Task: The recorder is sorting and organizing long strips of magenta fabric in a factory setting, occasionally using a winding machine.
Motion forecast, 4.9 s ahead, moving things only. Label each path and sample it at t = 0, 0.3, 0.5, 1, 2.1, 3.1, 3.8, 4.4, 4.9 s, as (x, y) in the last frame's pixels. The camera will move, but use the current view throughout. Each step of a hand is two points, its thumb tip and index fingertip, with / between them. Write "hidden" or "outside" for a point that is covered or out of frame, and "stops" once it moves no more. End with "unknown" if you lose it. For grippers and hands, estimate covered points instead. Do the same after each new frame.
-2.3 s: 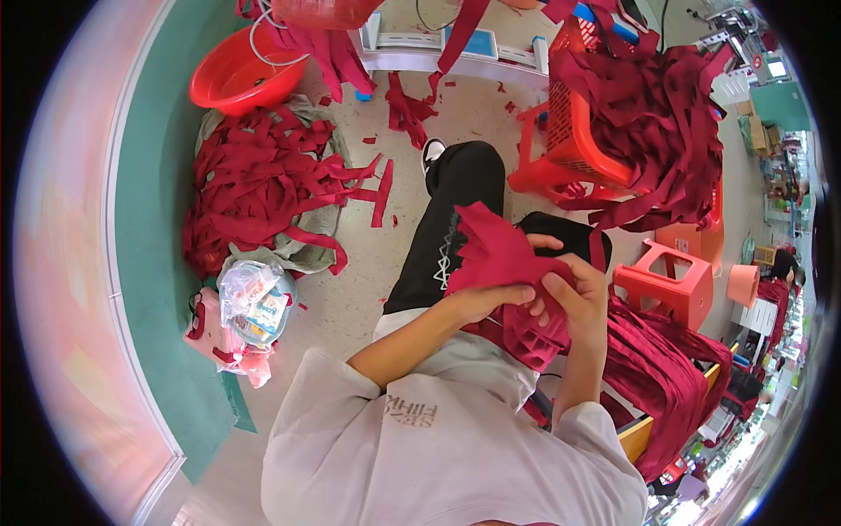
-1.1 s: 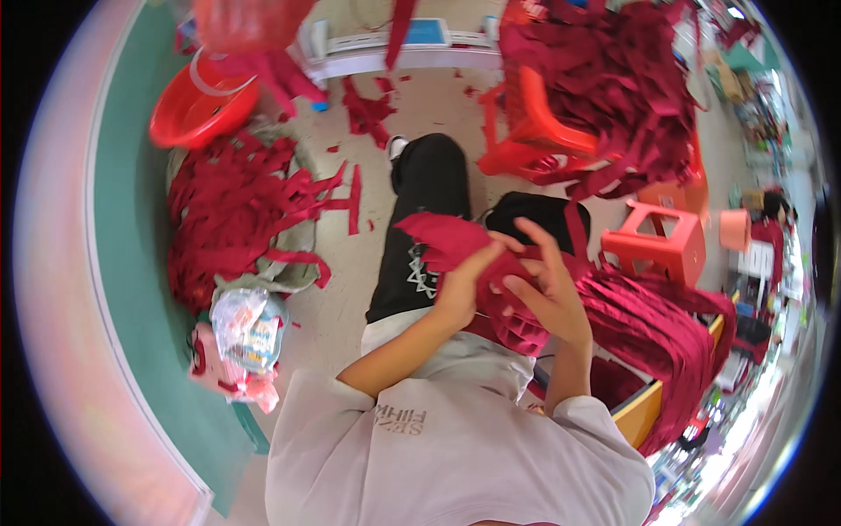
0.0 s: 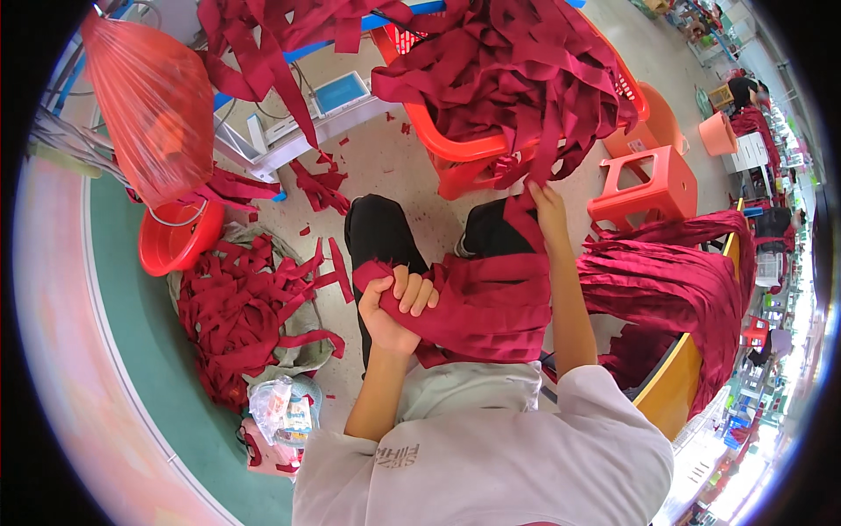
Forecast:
bundle of magenta fabric strips: (470, 309) (469, 306) (472, 310) (477, 313) (452, 314) (445, 318) (471, 314) stops
magenta fabric strip: (528, 200) (583, 228) (546, 218) hidden hidden hidden hidden hidden hidden
magenta fabric strip: hidden hidden (565, 120) (565, 120) (512, 259) (489, 257) (541, 222) (579, 233) hidden
left hand: (385, 279)/(392, 298) (384, 275)/(390, 293) (392, 275)/(396, 294) (393, 281)/(399, 298) (401, 264)/(417, 272) (425, 277)/(444, 270) (371, 272)/(379, 295) (368, 269)/(375, 289) (376, 266)/(382, 285)
right hand: (535, 185)/(531, 195) (550, 304)/(546, 310) (545, 325)/(540, 329) (553, 125)/(563, 111) (463, 330)/(453, 304) (435, 297)/(438, 306) (610, 145)/(607, 145) (549, 299)/(546, 303) (611, 171)/(609, 173)

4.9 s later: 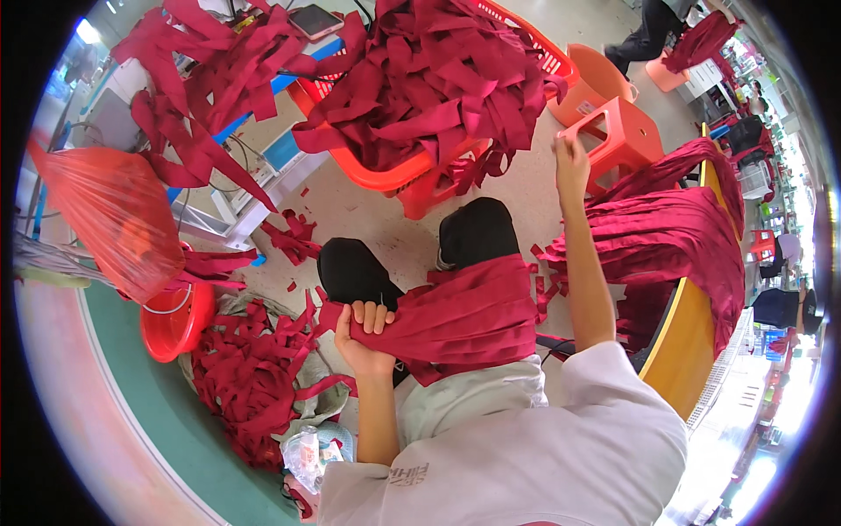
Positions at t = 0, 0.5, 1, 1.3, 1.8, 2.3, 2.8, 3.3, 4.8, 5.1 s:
bundle of magenta fabric strips: (449, 322) (453, 326) (424, 312) (443, 327) (459, 321) (431, 330) (428, 340) (443, 330) stops
magenta fabric strip: hidden (453, 72) (463, 276) (476, 325) (542, 258) (432, 305) (432, 330) (454, 335) hidden hidden
left hand: (348, 306)/(357, 322) (350, 314)/(361, 329) (354, 296)/(394, 297) (379, 310)/(391, 325) (417, 347)/(421, 348) (444, 344)/(441, 348) (409, 327)/(440, 318) (396, 309)/(422, 314) (335, 326)/(348, 340) (334, 326)/(348, 339)
right hand: (555, 144)/(554, 147) (440, 84)/(451, 79) (441, 359)/(444, 348) (489, 339)/(500, 334) (529, 294)/(528, 297) (415, 285)/(416, 291) (449, 338)/(457, 339) (486, 351)/(488, 348) (446, 21)/(446, 0) (466, 23)/(478, 17)

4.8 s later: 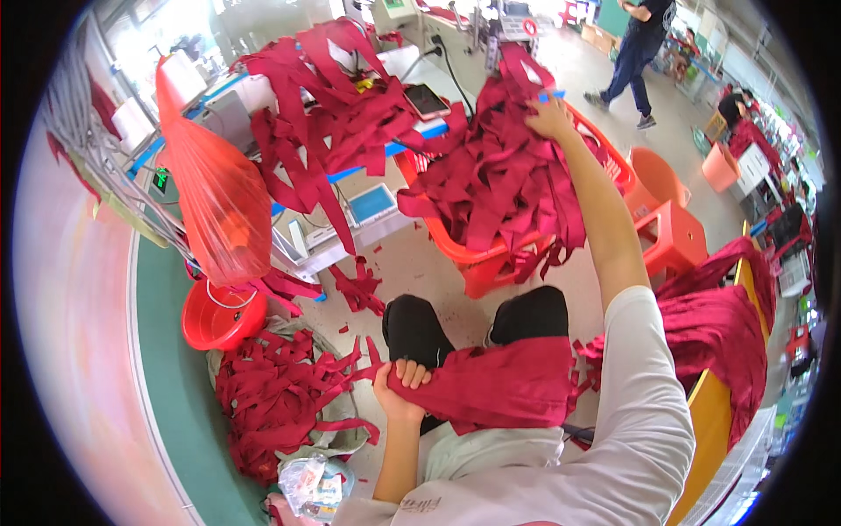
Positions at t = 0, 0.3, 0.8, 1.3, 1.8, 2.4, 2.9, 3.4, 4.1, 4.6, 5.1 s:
bundle of magenta fabric strips: (489, 384) (485, 384) (487, 386) (476, 380) (468, 381) (455, 386) (464, 386) (480, 382) (490, 381) (492, 383) (472, 384)
magenta fabric strip: hidden hidden (572, 91) (539, 90) (452, 298) (490, 348) (512, 331) (538, 303) hidden hidden hidden
magenta fabric strip: hidden hidden hidden hidden hidden hidden hidden hidden hidden (495, 185) (483, 412)
left hand: (387, 365)/(396, 379) (386, 365)/(395, 379) (394, 365)/(401, 380) (385, 369)/(395, 383) (403, 356)/(437, 357) (425, 354)/(437, 358) (411, 358)/(437, 364) (402, 364)/(413, 382) (409, 357)/(417, 374) (410, 362)/(420, 376) (420, 348)/(438, 357)
right hand: (525, 122)/(526, 102) (541, 125)/(550, 120) (564, 88)/(577, 88) (529, 93)/(537, 88) (482, 317)/(454, 310) (527, 387)/(515, 383) (542, 339)/(544, 333) (561, 288)/(556, 300) (588, 294)/(587, 306) (508, 202)/(501, 193) (500, 406)/(494, 398)

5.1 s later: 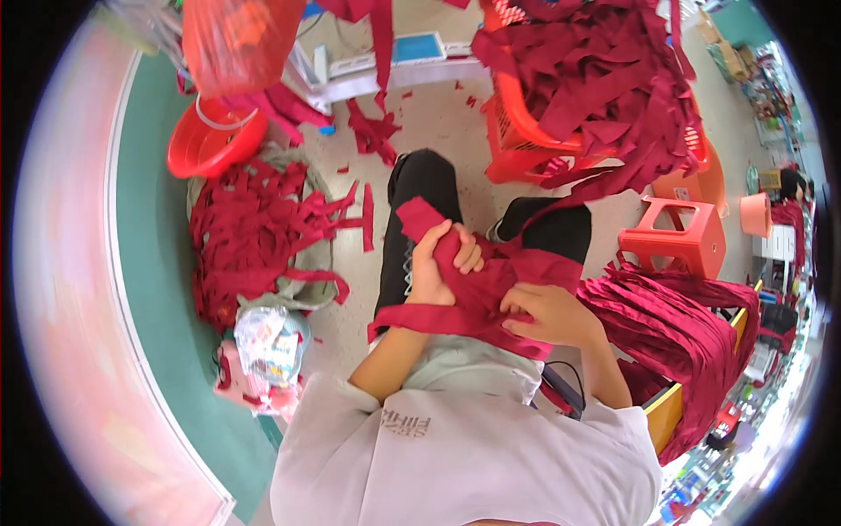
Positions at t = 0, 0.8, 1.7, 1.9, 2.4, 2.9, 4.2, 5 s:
bundle of magenta fabric strips: (489, 289) (503, 274) (479, 288) (477, 282) (484, 283) (486, 286) (486, 295) (464, 294)
magenta fabric strip: (486, 325) (397, 295) (473, 267) (472, 274) (623, 274) (564, 294) hidden hidden
magenta fabric strip: hidden hidden hidden hidden hidden hidden (440, 231) (495, 303)
left hand: (444, 223)/(463, 242) (465, 231)/(471, 247) (464, 244)/(485, 236) (447, 241)/(474, 241) (363, 215)/(371, 240) (372, 213)/(377, 235) (454, 249)/(468, 250) (420, 229)/(453, 239)
right hand: (507, 326)/(503, 314) (403, 314)/(405, 300) (488, 268)/(486, 265) (478, 294)/(482, 277) (586, 304)/(592, 301) (563, 305)/(561, 306) (454, 222)/(441, 205) (510, 311)/(510, 305)

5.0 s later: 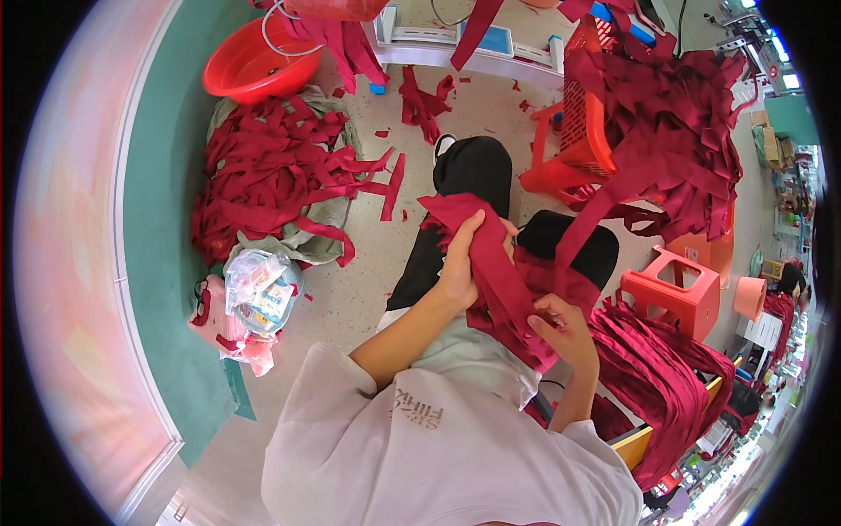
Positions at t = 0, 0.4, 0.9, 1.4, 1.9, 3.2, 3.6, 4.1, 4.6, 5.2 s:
bundle of magenta fabric strips: (505, 289) (506, 293) (519, 287) (522, 287) (527, 289) (529, 287) (507, 293) (512, 297) (499, 288) (501, 294)
magenta fabric strip: (528, 305) (526, 299) (616, 323) hidden hidden hidden hidden hidden hidden hidden
magenta fabric strip: hidden hidden hidden hidden (643, 122) (587, 67) (500, 248) (511, 251) (512, 277) (504, 271)
left hand: (480, 213)/(507, 232) (490, 220)/(514, 236) (435, 187)/(438, 216) (438, 190)/(439, 213) (459, 205)/(458, 228) (473, 202)/(493, 228) (497, 257)/(515, 219) (493, 281)/(512, 270) (486, 235)/(521, 240) (464, 217)/(512, 233)
right hand: (534, 316)/(536, 310) (524, 308)/(529, 308) (581, 334)/(585, 335) (590, 297)/(591, 292) (622, 142)/(633, 137) (606, 116)/(602, 99) (514, 252)/(504, 247) (527, 246)/(519, 237) (530, 275)/(524, 271) (526, 271)/(520, 268)

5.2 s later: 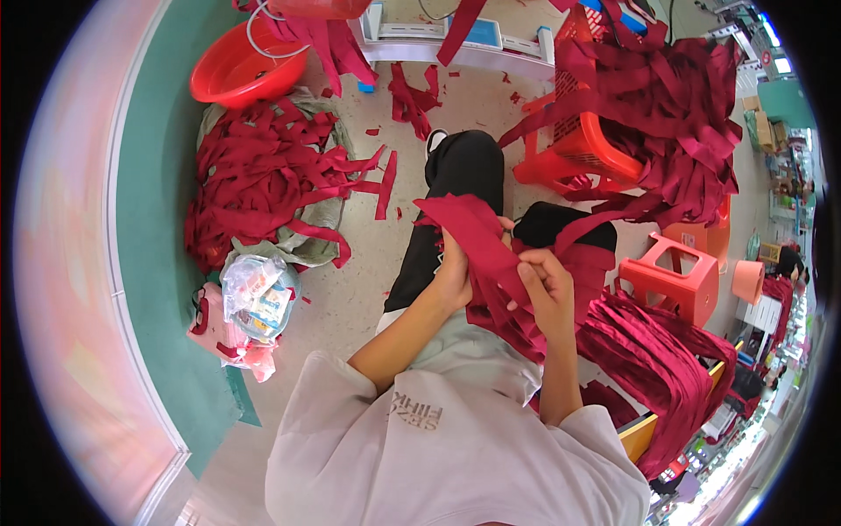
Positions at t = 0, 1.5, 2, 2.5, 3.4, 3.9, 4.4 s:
bundle of magenta fabric strips: (499, 289) (516, 277) (518, 283) (512, 278) (528, 287) (521, 276) (523, 297)
magenta fabric strip: (536, 121) (536, 121) (518, 130) (522, 85) (533, 209) (531, 241) (549, 234)
left hand: (459, 213)/(508, 227) (418, 175)/(419, 200) (441, 190)/(441, 215) (462, 199)/(477, 219) (535, 251)/(531, 256) (498, 218)/(539, 247) (518, 225)/(539, 255)
right hand: (524, 265)/(518, 262) (542, 334)/(538, 328) (556, 126)/(554, 107) (549, 94)/(552, 114) (545, 244)/(542, 235) (540, 268)/(528, 268) (561, 276)/(548, 271)

